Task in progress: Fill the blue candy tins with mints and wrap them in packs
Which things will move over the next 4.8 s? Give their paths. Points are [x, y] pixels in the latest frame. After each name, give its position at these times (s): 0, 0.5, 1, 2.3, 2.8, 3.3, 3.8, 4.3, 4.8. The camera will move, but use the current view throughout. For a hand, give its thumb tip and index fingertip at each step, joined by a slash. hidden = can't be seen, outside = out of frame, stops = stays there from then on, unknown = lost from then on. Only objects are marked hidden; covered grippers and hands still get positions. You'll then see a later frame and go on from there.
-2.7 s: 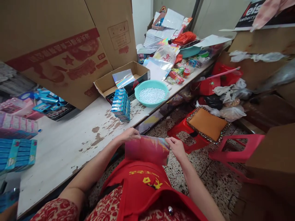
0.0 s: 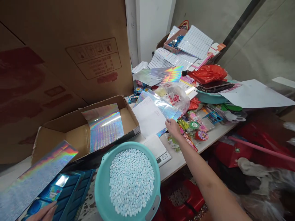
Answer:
white paper with handwritten notes: [149, 117] [149, 115] [201, 180] outside outside outside outside stops
right hand: [167, 122]/[167, 123] [162, 116]/[163, 115] outside unknown

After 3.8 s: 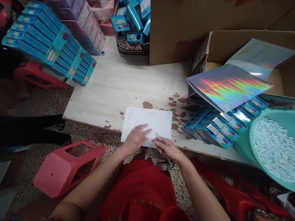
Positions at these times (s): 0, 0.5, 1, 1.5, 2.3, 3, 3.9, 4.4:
silver pen: [159, 139] [154, 142] [160, 130] [144, 121] [143, 121] [142, 121] [147, 135] [151, 146]
left hand: [145, 135]/[148, 130] [141, 143]/[144, 148] [118, 131]/[121, 132] [123, 126]/[125, 126] [124, 126]/[125, 126] [125, 127]/[125, 126] [125, 129]/[128, 131] [132, 137]/[135, 138]
right hand: [154, 141]/[153, 144] [151, 144]/[150, 138] [152, 125]/[151, 125] [137, 115]/[139, 118] [137, 116]/[138, 119] [136, 116]/[137, 119] [136, 130]/[138, 130] [139, 140]/[140, 141]

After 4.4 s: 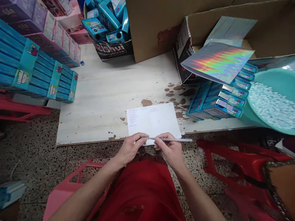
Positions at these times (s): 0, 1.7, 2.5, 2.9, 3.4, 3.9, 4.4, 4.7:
holographic sticker sheet: [218, 61] [218, 61] [218, 61] [218, 61] [218, 61] [218, 61] [222, 46] [218, 47]
white paper with handwritten notes: [153, 123] [274, 139] outside outside outside outside stops
silver pen: [170, 140] outside outside hidden hidden hidden hidden hidden
left hand: [146, 138]/[149, 138] outside outside/[294, 95] unknown
right hand: [156, 138]/[157, 139] outside outside unknown

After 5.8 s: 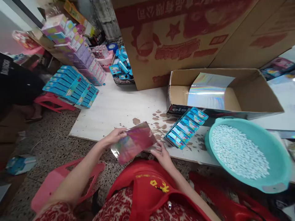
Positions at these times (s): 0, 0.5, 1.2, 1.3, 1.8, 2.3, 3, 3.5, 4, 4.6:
holographic sticker sheet: [135, 142] [133, 144] [136, 135] [136, 135] [137, 135] [139, 128] [139, 128] [139, 128] [134, 132] [136, 131]
small holographic sticker strip: hidden hidden hidden hidden hidden [164, 131] [188, 118] [188, 122] stops
left hand: [128, 135]/[125, 136] [130, 134]/[131, 135] [149, 131]/[147, 134] [149, 132]/[147, 134] [148, 131]/[148, 134] [162, 133]/[162, 133] [181, 116]/[183, 114] [171, 121]/[171, 115] [145, 132]/[143, 136] [147, 130]/[146, 132]
right hand: [151, 150]/[155, 142] [149, 139]/[151, 143] [152, 137]/[152, 131] [152, 137]/[151, 131] [151, 139]/[149, 139] [169, 134]/[168, 135] [191, 121]/[197, 124] [199, 127]/[206, 127] [148, 136]/[148, 131] [150, 138]/[149, 140]

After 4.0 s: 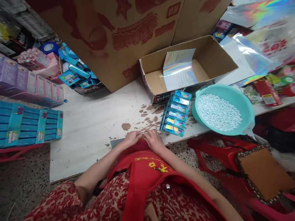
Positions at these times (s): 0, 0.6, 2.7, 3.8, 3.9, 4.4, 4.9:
holographic sticker sheet: [130, 144] [132, 142] [136, 144] [132, 141] [132, 141] [136, 141] [136, 141]
small holographic sticker strip: hidden hidden hidden hidden [140, 146] [167, 116] [178, 95]
left hand: [141, 135]/[140, 139] [141, 132]/[141, 134] [156, 114]/[156, 115] [138, 133]/[138, 136] [138, 131]/[138, 134] [165, 114]/[162, 118] [173, 93]/[173, 89]
right hand: [146, 138]/[143, 132] [149, 140]/[148, 142] [203, 114]/[199, 108] [144, 141]/[144, 142] [145, 141]/[145, 143] [174, 114]/[174, 117] [183, 94]/[187, 93]

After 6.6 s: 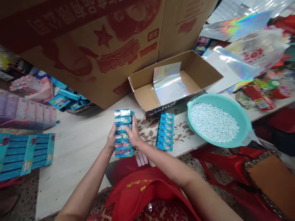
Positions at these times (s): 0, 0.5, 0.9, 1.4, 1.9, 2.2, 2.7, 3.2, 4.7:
small holographic sticker strip: hidden hidden hidden hidden hidden hidden [131, 157] [144, 156] [163, 147]
left hand: [117, 123]/[124, 120] [111, 141]/[114, 143] [129, 153]/[130, 157] [129, 153]/[131, 155] [129, 153]/[130, 154] [129, 152]/[131, 154] [129, 152]/[131, 154] [142, 156]/[142, 158] [135, 157]/[135, 154]
right hand: [126, 126]/[134, 116] [135, 137]/[134, 133] [134, 156]/[132, 151] [137, 159]/[132, 153] [134, 160]/[131, 153] [133, 159]/[132, 153] [134, 159]/[134, 160] [147, 153]/[149, 155] [160, 154]/[161, 150]

